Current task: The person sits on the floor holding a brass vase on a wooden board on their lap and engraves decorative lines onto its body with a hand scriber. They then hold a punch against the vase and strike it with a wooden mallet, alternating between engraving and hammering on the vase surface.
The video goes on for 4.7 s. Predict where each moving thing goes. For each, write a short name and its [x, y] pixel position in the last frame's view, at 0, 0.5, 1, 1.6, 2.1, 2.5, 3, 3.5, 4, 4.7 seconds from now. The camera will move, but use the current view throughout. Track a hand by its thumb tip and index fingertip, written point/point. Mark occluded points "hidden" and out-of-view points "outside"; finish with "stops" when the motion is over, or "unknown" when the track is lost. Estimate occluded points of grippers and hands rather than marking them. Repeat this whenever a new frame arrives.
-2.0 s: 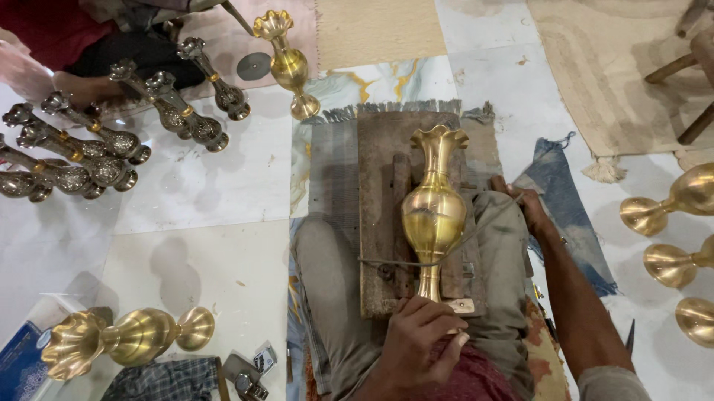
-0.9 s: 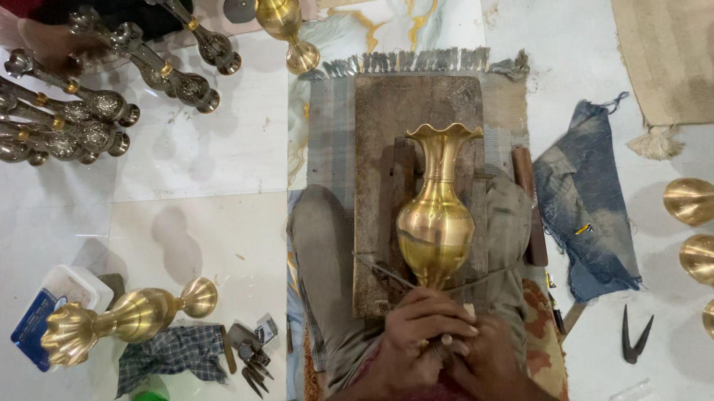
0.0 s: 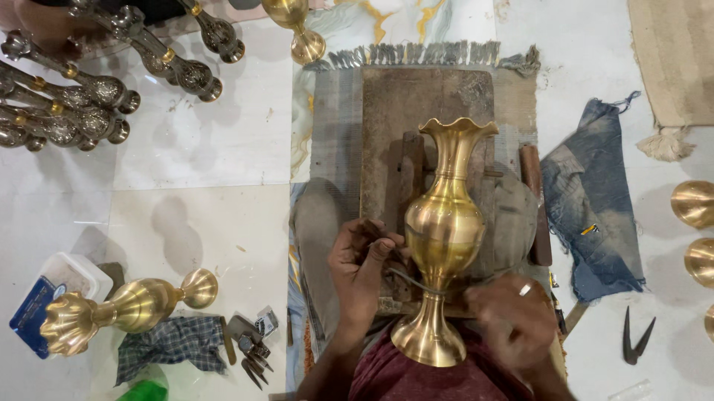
wooden mallet stick: [535, 205] [533, 202] [566, 203] [459, 200] [493, 209] [461, 183] [482, 198] [513, 200] [530, 225] [545, 263]
metal engraving chisel: [385, 247] [429, 229] [433, 227] [427, 227] [428, 226] [429, 225] [443, 222] [456, 220] [465, 224] [476, 239]
grey cord loop: [430, 291] [463, 287] stops
left hand: [390, 241]/[385, 225] [438, 235]/[424, 199] [434, 234]/[424, 206] [426, 237]/[416, 210] [423, 233]/[418, 220] [427, 231]/[425, 210] [439, 230]/[448, 210] [447, 242]/[464, 212] [448, 240]/[490, 217] [456, 244]/[500, 229]
right hand: [483, 301]/[478, 300] [512, 221]/[537, 204] [541, 249]/[545, 240] [546, 240]/[542, 215] [555, 222]/[541, 201] [532, 213]/[527, 189] [556, 228]/[545, 210] [549, 242]/[562, 223] [554, 275]/[556, 251] [558, 314]/[570, 294]

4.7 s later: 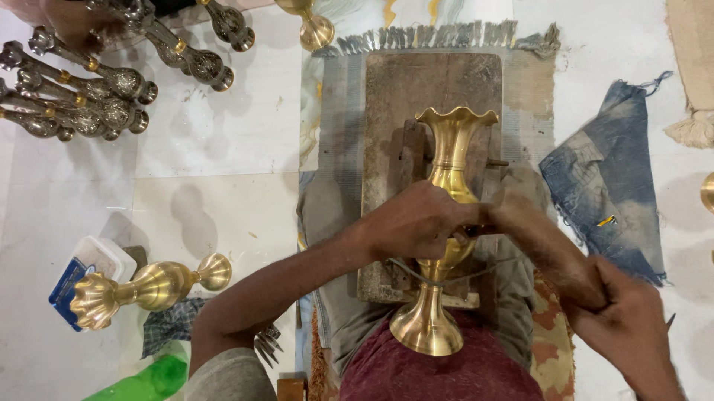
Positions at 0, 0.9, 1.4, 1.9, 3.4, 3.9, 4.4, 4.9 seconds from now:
wooden mallet stick: [552, 254] [542, 281] [599, 297] [551, 221] [487, 210] [543, 199] [560, 283] [581, 338]
metal engraving chisel: [477, 228] [493, 232] [493, 236] [450, 219] hidden [455, 230] [475, 241] [490, 270]
left hand: [458, 233]/[502, 219] [459, 231]/[516, 220] [458, 227]/[510, 231] [446, 231]/[462, 200] [429, 243]/[435, 228] [436, 247]/[453, 224] [463, 247]/[496, 235] [469, 259]/[511, 264]
right hand: [566, 307]/[580, 287] [523, 329]/[553, 287] [557, 327]/[578, 295] [634, 275]/[594, 206] [594, 241]/[508, 192] [593, 269]/[578, 182] [581, 319]/[602, 290] [529, 344]/[550, 338]

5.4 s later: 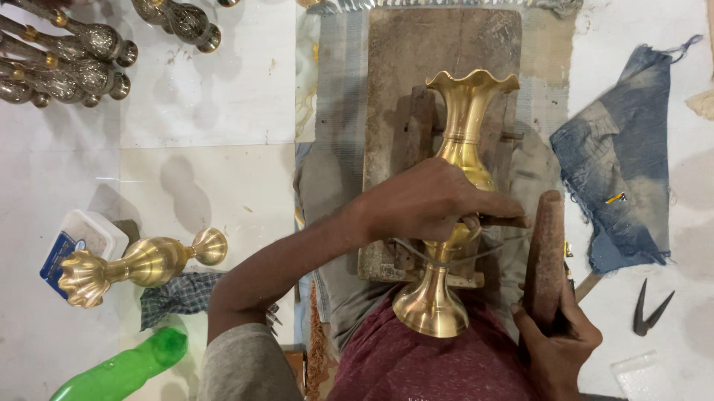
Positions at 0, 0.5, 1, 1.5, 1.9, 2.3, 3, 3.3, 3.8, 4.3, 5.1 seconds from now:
wooden mallet stick: [546, 265] [604, 284] [554, 262] [642, 239] [585, 196] [482, 184] [484, 204] [500, 180] [480, 203] [470, 196] [553, 223]
metal engraving chisel: [502, 222] [501, 227] [487, 215] [486, 214] [454, 205] [430, 212] [435, 207] [437, 205] hidden hidden [471, 207]
left hand: [459, 217]/[523, 209] [473, 212]/[523, 222] [473, 223]/[505, 211] [472, 227]/[498, 204] [439, 205]/[457, 187] [424, 219]/[432, 207] [416, 219]/[414, 209] [440, 211]/[436, 190] [437, 224]/[439, 214] [436, 226]/[438, 209] [458, 226]/[508, 195]
right hand: [517, 306]/[552, 271] [557, 309]/[577, 295] [552, 303]/[553, 281] [589, 280]/[616, 251] [618, 262]/[614, 175] [585, 232]/[509, 158] [592, 231]/[498, 177] [589, 231]/[535, 149] [591, 240]/[502, 186] [590, 221]/[514, 168] [585, 273]/[593, 212]

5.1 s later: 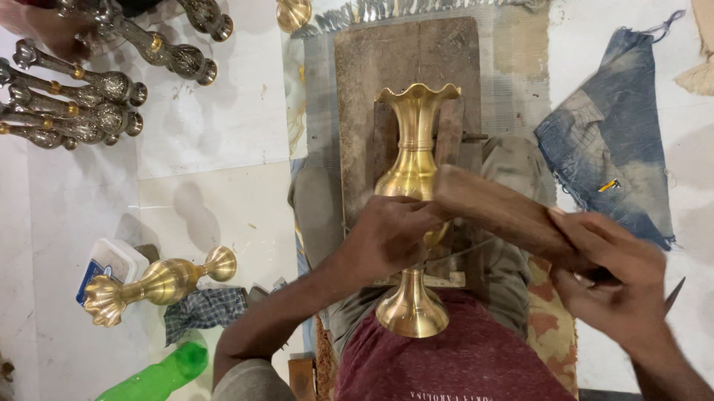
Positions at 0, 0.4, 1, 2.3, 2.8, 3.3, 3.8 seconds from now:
wooden mallet stick: [517, 221] [562, 275] [542, 289] [609, 297] [555, 238] [511, 189] [439, 173]
metal engraving chisel: [433, 212] [469, 225] [453, 220] [458, 234] [440, 213] [399, 210] [393, 212]
left hand: [425, 230]/[463, 198] [434, 219]/[481, 210] [433, 217]/[481, 218] [431, 215]/[478, 222] [428, 224]/[446, 199] [402, 217]/[405, 190] [389, 217]/[391, 203]
right hand: [554, 267]/[549, 207] [531, 305]/[551, 278] [515, 318]/[552, 288] [537, 315]/[567, 285] [578, 291]/[596, 227] [588, 221]/[529, 158] [545, 195]/[453, 151]

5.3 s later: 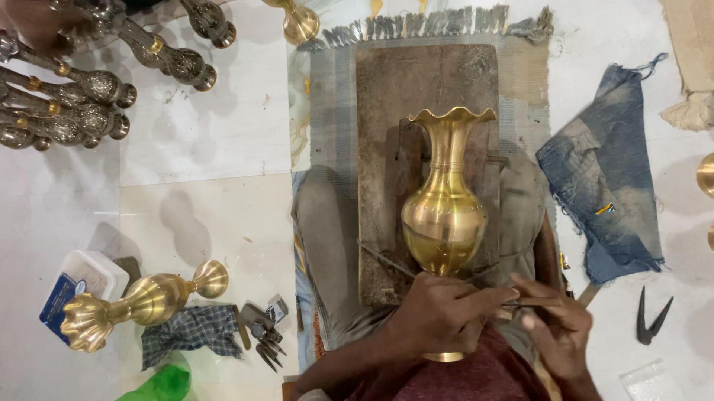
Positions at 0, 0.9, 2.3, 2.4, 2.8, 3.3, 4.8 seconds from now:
brass vase with fluted rim: [444, 226] [438, 222] [439, 217] [439, 217] [438, 217] [435, 218] [430, 230]
metal engraving chisel: [515, 305] [496, 256] [512, 291] [514, 295] [503, 288] [511, 288] [522, 259]
left hand: [486, 312]/[508, 289] [465, 272]/[412, 206] [469, 282]/[406, 210] [471, 281]/[405, 211] [473, 284]/[407, 213] [480, 286]/[409, 212] [473, 281]/[409, 207]
right hand: [517, 299]/[520, 273] [495, 255]/[493, 249] [506, 286]/[484, 265] [504, 263]/[483, 261] [472, 264]/[483, 261] [486, 265]/[503, 270] [486, 254]/[493, 250]

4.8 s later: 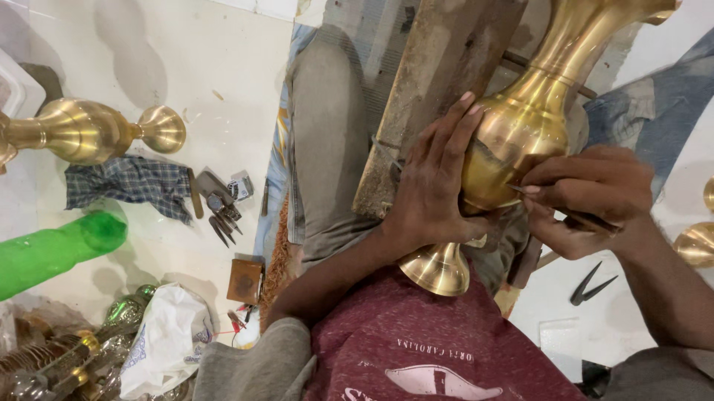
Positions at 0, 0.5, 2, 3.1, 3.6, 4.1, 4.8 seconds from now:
metal engraving chisel: [569, 212] [577, 207] [609, 179] [584, 172] [589, 179] [583, 202] [561, 227]
left hand: [492, 218]/[474, 107] [505, 219]/[475, 110] [499, 212]/[484, 120] [500, 221]/[473, 112] stops
right hand: [527, 194]/[537, 192] [533, 198]/[546, 196] [589, 165]/[589, 167] [533, 194]/[557, 176] [531, 199]/[560, 184] [537, 182]/[564, 192] [529, 184]/[552, 210]

